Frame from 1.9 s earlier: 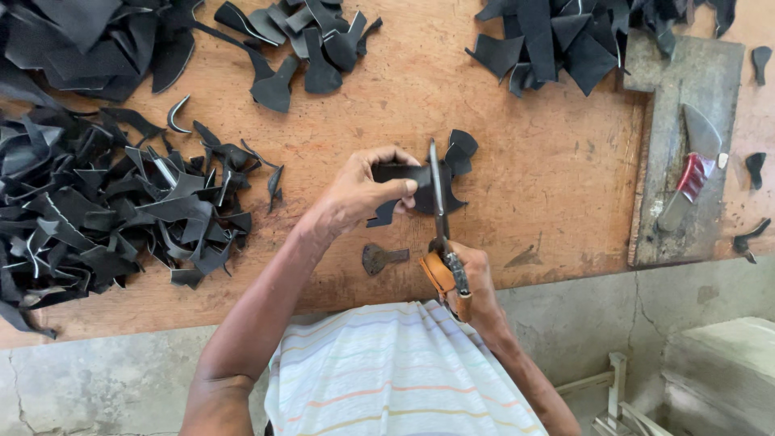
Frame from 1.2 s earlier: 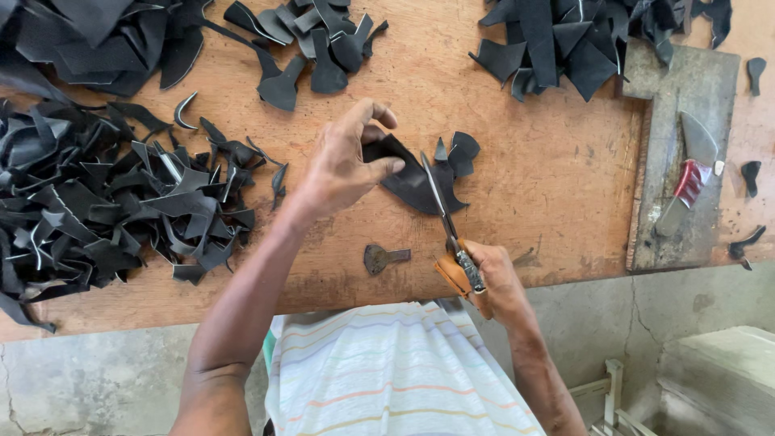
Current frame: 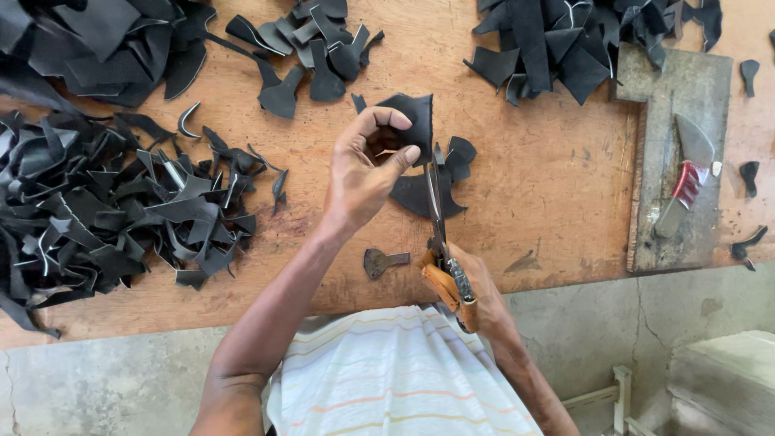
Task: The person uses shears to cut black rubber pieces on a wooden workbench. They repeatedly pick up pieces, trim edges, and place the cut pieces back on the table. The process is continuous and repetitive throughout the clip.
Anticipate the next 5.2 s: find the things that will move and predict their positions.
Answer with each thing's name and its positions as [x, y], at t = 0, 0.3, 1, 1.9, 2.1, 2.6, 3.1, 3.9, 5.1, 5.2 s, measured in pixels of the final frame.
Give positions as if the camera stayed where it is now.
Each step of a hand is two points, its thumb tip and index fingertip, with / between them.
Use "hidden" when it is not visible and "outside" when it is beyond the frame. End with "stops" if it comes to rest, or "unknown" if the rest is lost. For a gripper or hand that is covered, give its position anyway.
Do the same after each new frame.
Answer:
large shears with orange-wrapped handles: [441, 240] [445, 234] [447, 225] [449, 224] [449, 224] [447, 226] [447, 230] [457, 224] [462, 229] [462, 228]
black rubber piece: [407, 124] [414, 131] [423, 138] [426, 138] [427, 139] [429, 140] [426, 146] [433, 159] [442, 167] [443, 166]
left hand: [418, 153]/[407, 126] [423, 160]/[418, 130] [428, 167]/[423, 141] [430, 167]/[428, 140] [430, 168]/[428, 141] [430, 168]/[409, 100] [425, 149]/[421, 139] [436, 156]/[441, 149] [442, 165]/[446, 160] [441, 166]/[444, 159]
right hand: [426, 271]/[431, 262] [430, 256]/[433, 249] [431, 252]/[428, 238] [437, 246]/[439, 252] [438, 247]/[438, 252] [453, 256]/[433, 255] [436, 254]/[437, 262] [437, 240]/[434, 236] [441, 245]/[441, 242] [441, 242]/[440, 244]

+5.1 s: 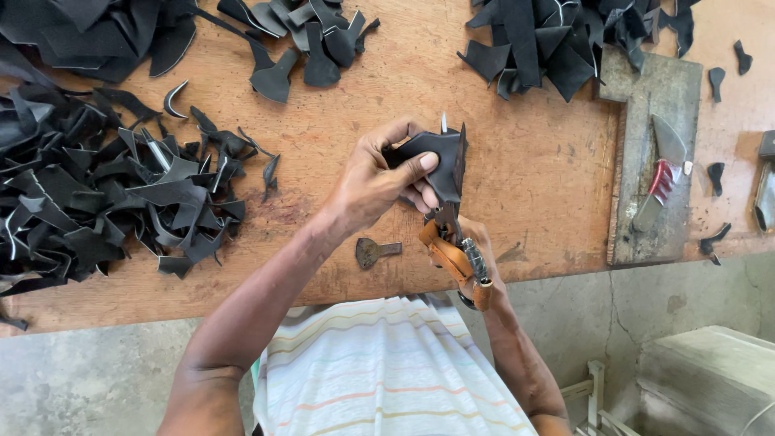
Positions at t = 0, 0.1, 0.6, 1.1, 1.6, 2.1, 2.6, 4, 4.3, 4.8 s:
large shears with orange-wrapped handles: [451, 223] [451, 222] [448, 221] [441, 222] [447, 216] [453, 220] [451, 225] [446, 209] [450, 205] [446, 202]
black rubber piece: [434, 159] [434, 158] [436, 160] [436, 166] [441, 168] [436, 176] [438, 175] [423, 157] [427, 146] [437, 121]
left hand: [434, 157]/[438, 152] [433, 158]/[436, 151] [430, 163]/[427, 163] [433, 152]/[440, 144] [439, 153]/[447, 145] [441, 163]/[447, 150] [437, 161]/[442, 151] [437, 162]/[442, 167] [437, 160]/[440, 158] [436, 140]/[438, 144]
right hand: [430, 239]/[430, 236] [430, 236]/[428, 238] [425, 239]/[423, 244] [423, 232]/[416, 234] [433, 231]/[422, 228] [439, 242]/[442, 247] [435, 241]/[431, 248] [427, 226]/[421, 223] [424, 219]/[421, 208] [428, 222]/[421, 207]

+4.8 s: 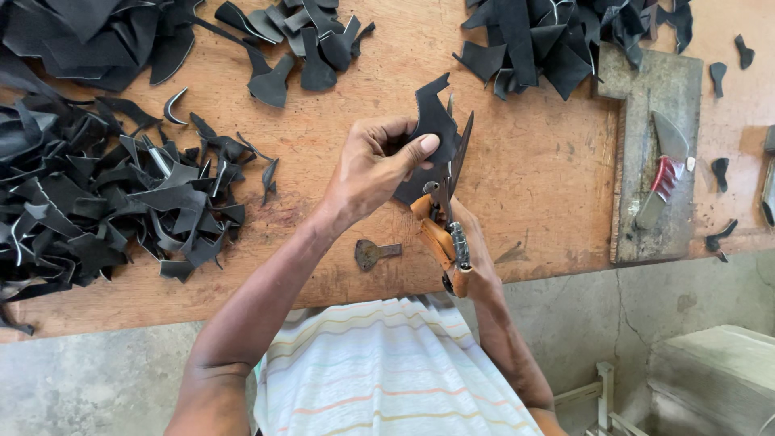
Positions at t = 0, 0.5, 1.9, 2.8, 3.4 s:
large shears with orange-wrapped handles: [446, 202] [447, 203] [445, 197] [451, 201] [450, 217]
black rubber piece: [435, 122] [438, 122] [444, 134] [450, 143] [430, 165]
left hand: [433, 141]/[436, 145] [433, 133]/[442, 137] [435, 141]/[443, 133] [444, 143]/[451, 137] [437, 162]/[442, 146]
right hand: [428, 223]/[422, 209] [427, 220]/[424, 211] [426, 210]/[422, 204] [437, 214]/[424, 208] [436, 235]/[435, 241]

